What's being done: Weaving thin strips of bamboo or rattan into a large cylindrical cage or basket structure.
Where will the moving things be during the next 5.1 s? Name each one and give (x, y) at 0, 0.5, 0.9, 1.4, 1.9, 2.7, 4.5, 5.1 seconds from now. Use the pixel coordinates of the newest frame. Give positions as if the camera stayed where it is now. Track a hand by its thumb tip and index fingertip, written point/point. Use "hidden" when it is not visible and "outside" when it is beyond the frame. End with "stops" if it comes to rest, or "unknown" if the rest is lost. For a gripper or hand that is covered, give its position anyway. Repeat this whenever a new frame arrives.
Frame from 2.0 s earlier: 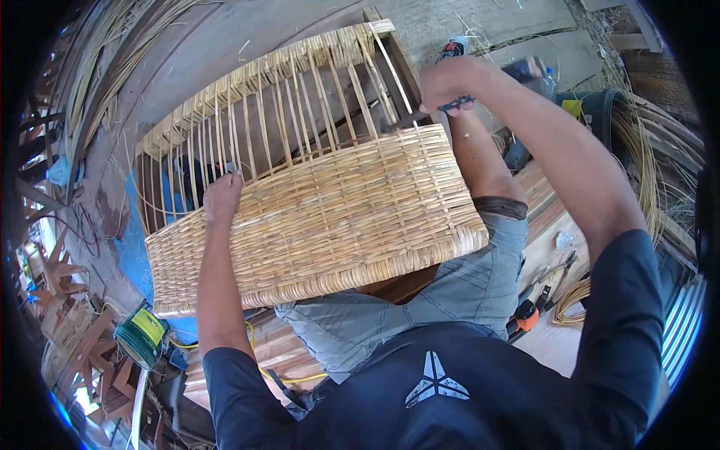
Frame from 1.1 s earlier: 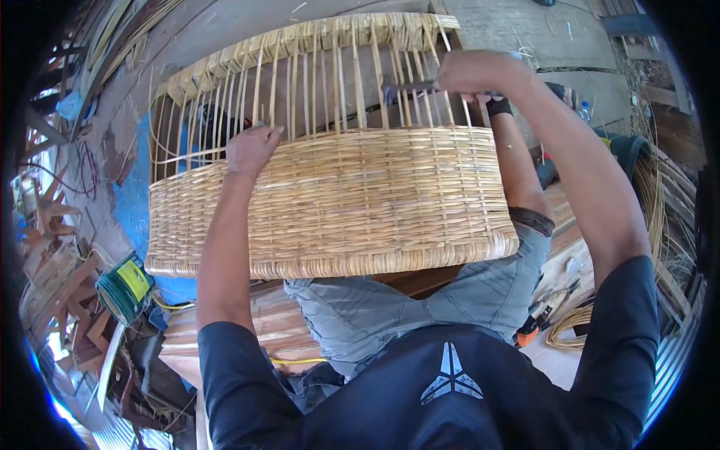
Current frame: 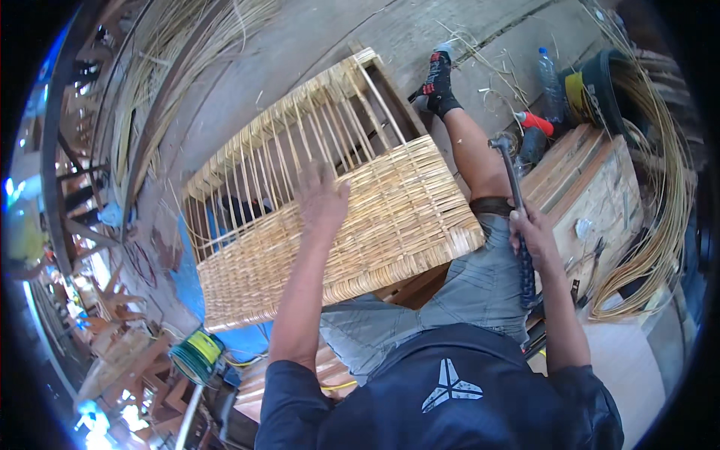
woven rattan panel on wooden frame: (321, 197) (339, 188) (348, 188) (334, 188) (319, 201) (332, 197) (316, 209) (277, 221)
hammer with blue wrapped handle: (520, 216) (528, 207) (522, 205) (510, 193) (508, 186) (471, 183) (570, 234) hidden
left hand: (342, 182)/(320, 169) (395, 143)/(376, 135) (389, 139)/(369, 132) (328, 187)/(320, 174) (269, 234)/(260, 222) (272, 204)/(266, 218) (234, 261)/(220, 260) (218, 311)/(225, 301)
right hand: (512, 205)/(506, 199) (512, 197)/(502, 199) (510, 196)/(504, 203) (494, 184)/(487, 177) (500, 175)/(493, 170) (458, 175)/(456, 175) (567, 242)/(576, 230) (450, 256)/(461, 218)

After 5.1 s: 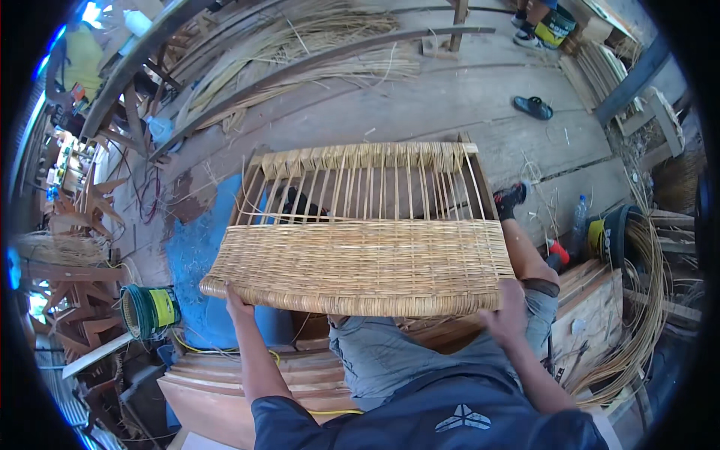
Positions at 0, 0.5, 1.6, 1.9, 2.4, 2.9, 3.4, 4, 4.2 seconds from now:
woven rattan panel on wooden frame: (360, 231) (339, 232) (343, 278) (344, 281) (332, 272) (338, 282) (324, 273) (339, 274) (339, 274)
long thin rattan strip: (281, 216) (281, 216) (281, 216) (281, 216) (281, 216) (281, 216) (281, 216) (347, 270) (298, 243)
left hand: (226, 280)/(233, 276) (233, 313)/(231, 305) (298, 417)/(283, 397) (298, 421)/(289, 401) outside (483, 275)/(462, 244) (468, 303)/(465, 270) (346, 323)/(332, 316) (254, 362)/(252, 365)
right hand: (489, 313)/(506, 286) (468, 312)/(471, 291) (433, 294)/(453, 274) (431, 298)/(452, 277) (376, 270)/(370, 258) (533, 223)/(532, 223) (377, 289)/(375, 278) (378, 290)/(381, 288) (360, 288)/(369, 294)

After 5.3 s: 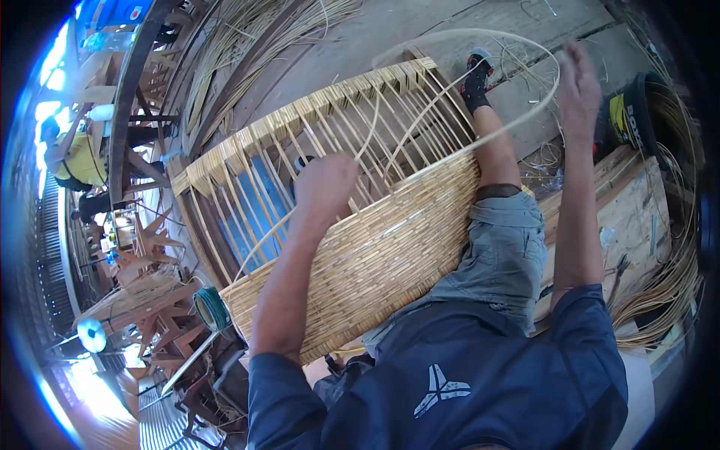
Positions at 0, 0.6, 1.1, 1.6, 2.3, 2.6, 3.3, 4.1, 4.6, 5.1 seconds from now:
long thin rattan strip: (472, 34) (384, 147) (361, 181) (414, 150) (430, 125) (426, 142) (370, 112) (385, 196) (349, 205) (314, 221)
left hand: (349, 166)/(341, 175) (314, 194)/(305, 204) (334, 206)/(328, 215) (336, 202)/(329, 208) (338, 165)/(330, 158) (346, 171)/(340, 165) (320, 187)/(317, 179) (293, 205)/(290, 201) (250, 225)/(248, 220) (233, 237)/(230, 237)
right hand: (563, 56)/(567, 45) (484, 101)/(487, 96) (423, 149)/(427, 139) (373, 183)/(364, 173) (375, 158)/(375, 159) (375, 162)/(372, 159) (343, 189)/(339, 186) (313, 208)/(314, 208) (276, 218)/(279, 217) (254, 226)/(248, 216)

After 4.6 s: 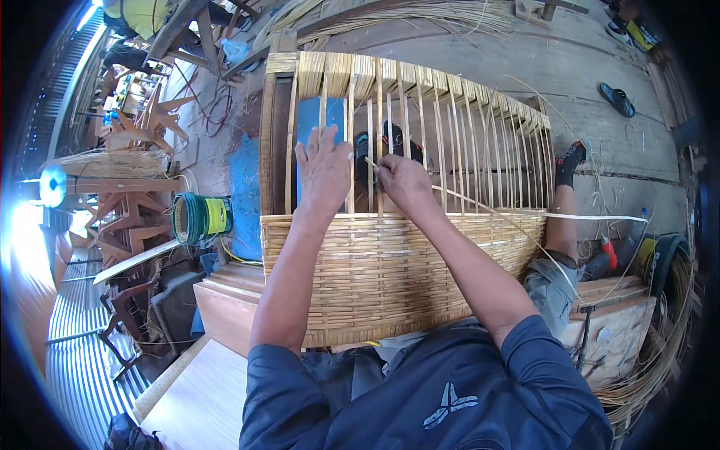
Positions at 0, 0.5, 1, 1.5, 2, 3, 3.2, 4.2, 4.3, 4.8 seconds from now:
long thin rattan strip: (484, 207) (456, 202) (443, 195) (312, 183) (373, 185) (445, 203) (434, 201) (435, 193) (436, 194) (427, 193)
left hand: (347, 160)/(346, 153) (321, 161)/(315, 159) (279, 166)/(281, 156) (100, 230)/(91, 220) (238, 191)/(235, 195) (254, 180)/(249, 175) (253, 181)/(247, 175) (381, 200)/(382, 193) stops
right hand: (379, 170)/(377, 170) (354, 164)/(353, 149) (317, 172)/(316, 171) (501, 174)/(508, 148) (554, 233)/(558, 213) (496, 236)/(497, 231) (490, 186)/(492, 183) (497, 197)/(497, 189) (480, 197)/(482, 188) (449, 202)/(450, 195)

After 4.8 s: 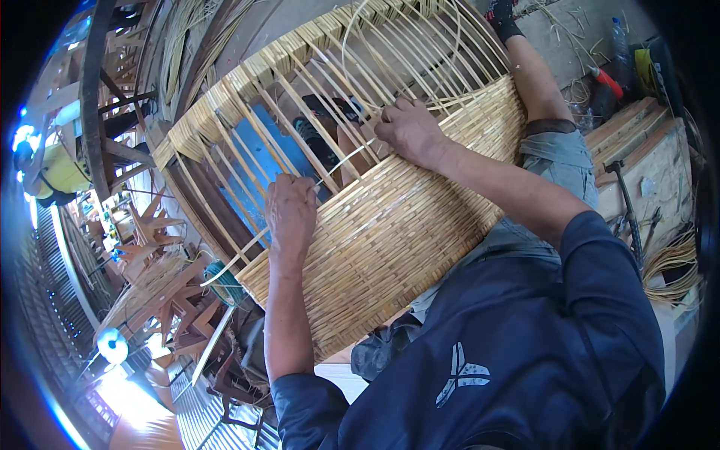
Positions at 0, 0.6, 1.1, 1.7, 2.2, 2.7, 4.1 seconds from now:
long thin rattan strip: (354, 153) (364, 152) (413, 119) (449, 132) (410, 103) (401, 130) (318, 194)
left hand: (311, 190)/(310, 184) (315, 194)/(309, 193) (396, 135)/(392, 136) (456, 137)/(449, 121) (385, 73)/(387, 78) (490, 108)/(483, 105) (233, 266)/(228, 262)
right hand: (387, 143)/(383, 136) (422, 104)/(403, 98) (454, 107)/(437, 91) (515, 139)/(513, 132) outside/(425, 1) (505, 91)/(493, 78) (431, 118)/(439, 113)

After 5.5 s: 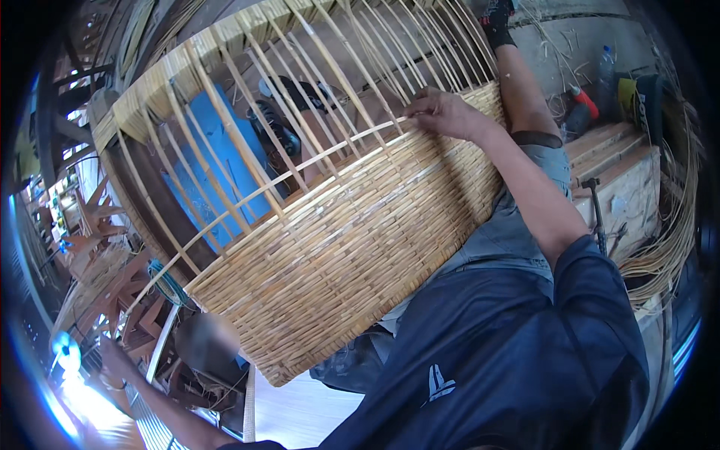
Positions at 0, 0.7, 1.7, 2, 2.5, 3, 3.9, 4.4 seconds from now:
long thin rattan strip: (276, 182) (315, 156) (281, 189) (310, 172) (237, 231) (240, 244) (222, 251) (305, 193)
left hand: (105, 324)/(103, 320) (157, 266)/(152, 263) (154, 277)/(154, 272) (283, 201)/(282, 181) (297, 219)/(286, 194) (224, 270)/(222, 249) (174, 274)/(170, 267) (401, 142)/(402, 127)
right hand: (419, 121)/(415, 107) (420, 149)/(423, 119) (378, 166)/(385, 133) (354, 186)/(351, 141) (353, 196)/(343, 159) (285, 241)/(272, 218) (265, 258)/(244, 239) (427, 136)/(429, 110)

